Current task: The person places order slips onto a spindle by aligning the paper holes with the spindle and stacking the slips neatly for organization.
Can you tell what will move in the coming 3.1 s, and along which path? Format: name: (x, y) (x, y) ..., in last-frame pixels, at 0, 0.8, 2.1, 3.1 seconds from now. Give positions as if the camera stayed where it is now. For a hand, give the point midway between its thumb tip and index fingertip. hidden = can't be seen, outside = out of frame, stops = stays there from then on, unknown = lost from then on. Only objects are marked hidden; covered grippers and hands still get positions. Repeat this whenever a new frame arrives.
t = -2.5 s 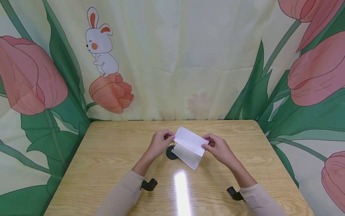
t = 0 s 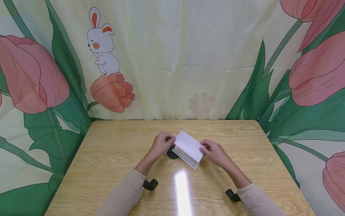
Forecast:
white lined order slip: (190, 146) (188, 151) (188, 155) (188, 155)
left hand: (177, 140) (176, 146) (176, 149) (176, 149)
right hand: (202, 149) (200, 153) (199, 157) (199, 157)

